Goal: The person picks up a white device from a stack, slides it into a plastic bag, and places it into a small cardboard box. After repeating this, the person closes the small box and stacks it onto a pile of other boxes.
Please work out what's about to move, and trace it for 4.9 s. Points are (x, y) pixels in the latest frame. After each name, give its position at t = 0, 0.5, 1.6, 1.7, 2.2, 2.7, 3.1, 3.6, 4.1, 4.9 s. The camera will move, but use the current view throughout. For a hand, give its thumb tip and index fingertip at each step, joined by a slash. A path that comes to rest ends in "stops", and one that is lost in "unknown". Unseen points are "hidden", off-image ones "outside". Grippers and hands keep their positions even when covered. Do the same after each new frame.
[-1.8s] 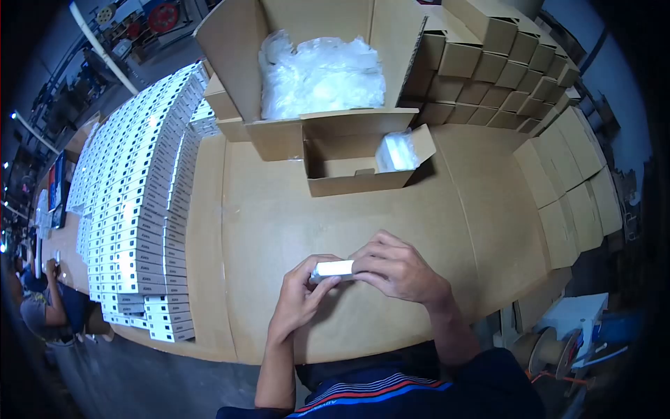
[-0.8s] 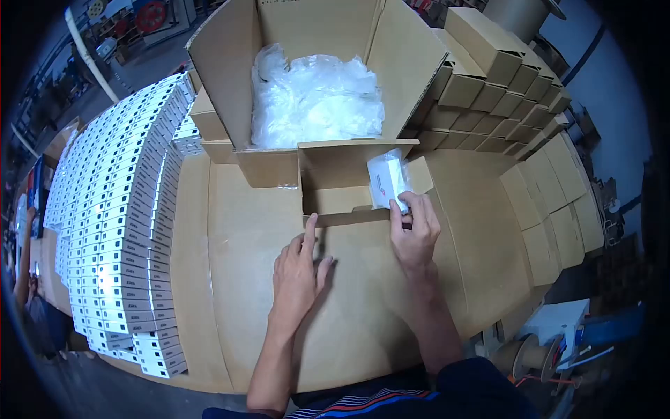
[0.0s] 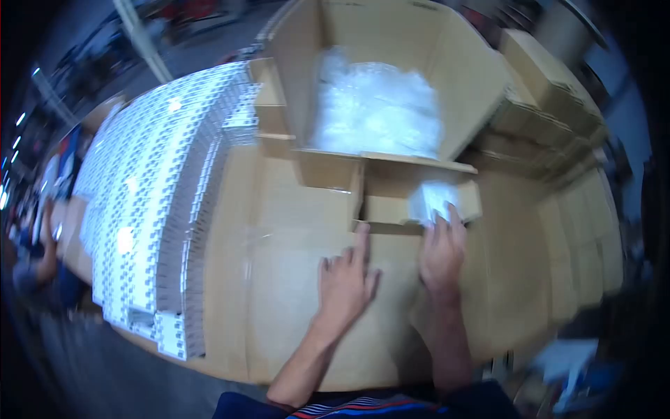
white square device: hidden (136, 314) (190, 332) (221, 322) (419, 172) (462, 48) (453, 29) (451, 193) (426, 295) (423, 292)
clear plastic bag: hidden hidden hidden hidden hidden hidden (376, 34) (391, 183) (377, 293) (392, 315)
left hand: (374, 273)/(358, 228) (196, 347)/(169, 336) (202, 352)/(185, 343) (230, 343)/(212, 332) (409, 227)/(418, 204) (387, 78)/(378, 70) (362, 29)/(363, 39) (306, 166)/(322, 163) (352, 297)/(363, 296) (390, 306)/(389, 307)
right hand: (430, 226)/(438, 212) (275, 305)/(266, 262) (206, 309)/(184, 261) (237, 314)/(235, 262) (422, 193)/(419, 155) (448, 66)/(446, 41) (429, 36)/(436, 19) (450, 195)/(430, 201) (406, 311)/(405, 297) (401, 315)/(407, 307)

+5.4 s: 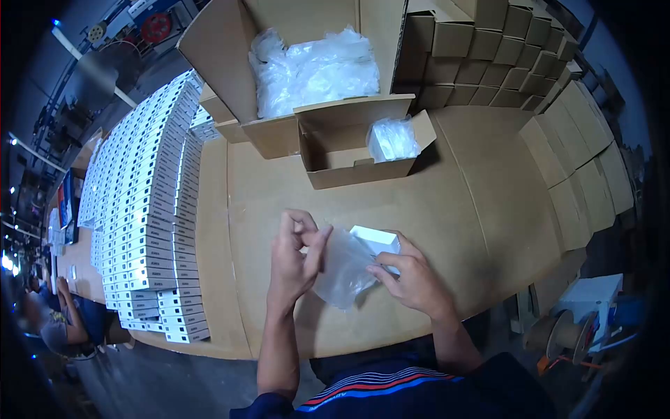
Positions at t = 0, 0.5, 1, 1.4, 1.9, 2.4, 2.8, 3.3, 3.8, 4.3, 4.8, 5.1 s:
white square device: (375, 246) (377, 233) (369, 193) (347, 237) (335, 246) (336, 247) (337, 251) (339, 255) (343, 258) (342, 254) (342, 259) (347, 259)
clear plastic bag: (343, 267) (333, 249) (359, 266) (353, 272) (341, 259) (335, 245) (336, 247) (339, 251) (343, 254) (342, 249) (338, 261) (344, 263)
left hand: (324, 230)/(311, 223) (353, 264)/(332, 238) (362, 280)/(348, 261) (357, 284)/(346, 259) (314, 258)/(327, 245) (301, 252)/(307, 227) (303, 259)/(309, 231) (302, 257)/(320, 237) (337, 255)/(338, 243) (316, 242)/(332, 246) (336, 266)/(324, 236) (340, 269)/(338, 255)
right hand: (370, 270)/(374, 265) (368, 259)/(372, 252) (387, 209)/(420, 179) (358, 227)/(371, 216) (344, 226)/(341, 205) (366, 235)/(365, 228) (369, 240)/(365, 238) (359, 248)/(351, 242) (358, 243)/(351, 238) (356, 273)/(347, 256) (350, 270)/(346, 251) (360, 267)/(356, 248)

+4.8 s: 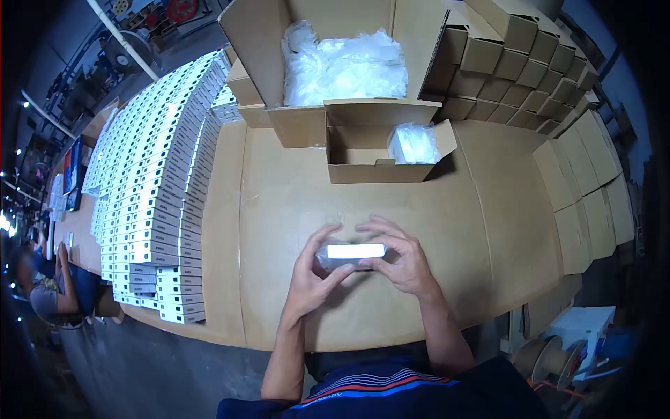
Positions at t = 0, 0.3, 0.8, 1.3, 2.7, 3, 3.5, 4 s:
white square device: (355, 253) (360, 255) (412, 147) (401, 139) (391, 145) stops
clear plastic bag: (351, 256) (356, 258) (410, 144) (400, 136) (391, 143) stops
white square device: hidden hidden hidden hidden (136, 268) (147, 277) (181, 287) (309, 182)
left hand: (349, 260)/(340, 228) (352, 263)/(351, 250) (344, 217)/(331, 171) (345, 207)/(331, 161) (155, 283)/(138, 265) (157, 288)/(145, 273) (200, 312)/(188, 310) (291, 221)/(275, 206)
right hand: (361, 266)/(360, 246) (374, 263)/(373, 243) (424, 173)/(433, 164) (405, 156)/(412, 149) (178, 255)/(145, 243) (180, 250)/(150, 243) (190, 278)/(178, 226) (317, 191)/(301, 187)

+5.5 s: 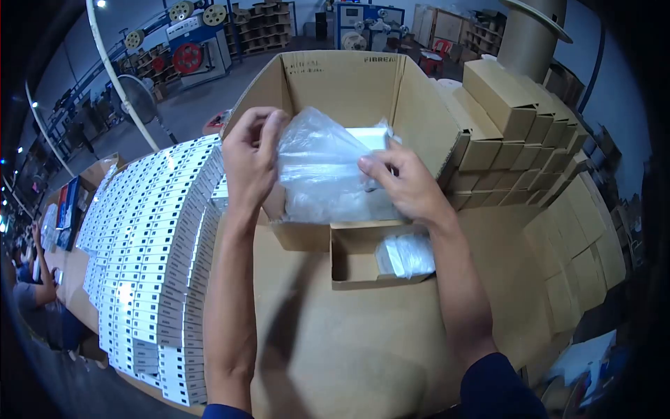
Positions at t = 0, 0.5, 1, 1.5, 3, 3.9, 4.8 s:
white square device: (365, 147) (386, 325) (392, 331) (394, 334) (397, 340) (361, 352) (342, 362)
clear plastic bag: (319, 155) (350, 324) (360, 356) (369, 359) (352, 350) (359, 362) (341, 369)
left hand: (276, 112)/(283, 117) (321, 324)/(334, 315) (356, 365)/(347, 359) (375, 358)/(372, 355) (366, 366)/(348, 340) (363, 375)/(350, 350) (308, 364)/(323, 340)
right hand: (359, 169)/(364, 180) (369, 342)/(365, 335) (377, 357)/(381, 353) (380, 360)/(386, 352) (388, 363)/(387, 351) (370, 343)/(376, 327) (372, 357)/(368, 350)

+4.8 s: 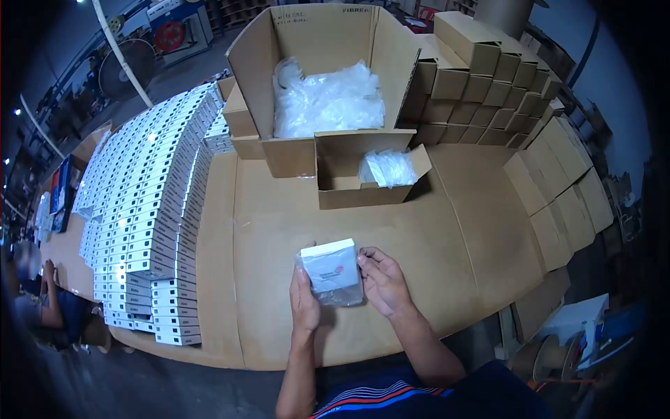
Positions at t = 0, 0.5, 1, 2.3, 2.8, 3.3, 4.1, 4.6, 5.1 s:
white square device: (332, 267) (341, 265) (348, 269) (357, 263) (377, 251) (377, 157) (367, 163) (363, 172) (366, 171)
clear plastic bag: (332, 275) (337, 262) (345, 266) (354, 264) (373, 253) (375, 155) (368, 161) (364, 171) (366, 170)
left hand: (298, 267)/(312, 247) (302, 262)/(302, 239) (325, 259)/(336, 256) (359, 270)/(340, 235) (374, 258)/(371, 246) (349, 215)/(339, 177) (333, 220)/(315, 183) (337, 224)/(319, 183) (176, 293)/(154, 281)
right hand: (362, 260)/(357, 254) (370, 248)/(362, 244) (360, 252)/(350, 254) (369, 271)/(365, 252) (399, 255)/(393, 244) (389, 178)/(398, 169) (369, 173)/(374, 164) (366, 171)/(374, 174) (236, 257)/(209, 225)

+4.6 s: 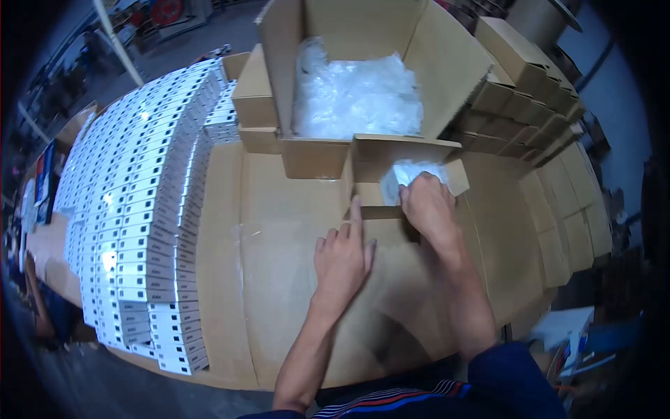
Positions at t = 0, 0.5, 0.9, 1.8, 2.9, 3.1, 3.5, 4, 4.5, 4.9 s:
white square device: hidden (129, 305) (132, 313) (297, 270) (433, 42) (407, 32) (420, 36) (426, 82) (431, 276) (419, 281)
clear plastic bag: hidden hidden hidden hidden (367, 48) (371, 48) (355, 26) (401, 153) (397, 295) (402, 306)
left hand: (370, 244)/(355, 199) (185, 332)/(157, 322) (157, 324)/(131, 306) (311, 305)/(293, 304) (358, 24)/(352, 24) (359, 22)/(355, 24) outside/(331, 7) (389, 125)/(360, 105) (343, 260)/(349, 285) (403, 307)/(404, 301)
right hand: (407, 188)/(414, 191) (258, 291)/(223, 256) (176, 294)/(143, 280) (304, 270)/(277, 239) (394, 70)/(415, 41) (393, 44)/(391, 43) (401, 42)/(407, 30) (424, 103)/(429, 124) (412, 305)/(413, 301) (401, 307)/(409, 298)

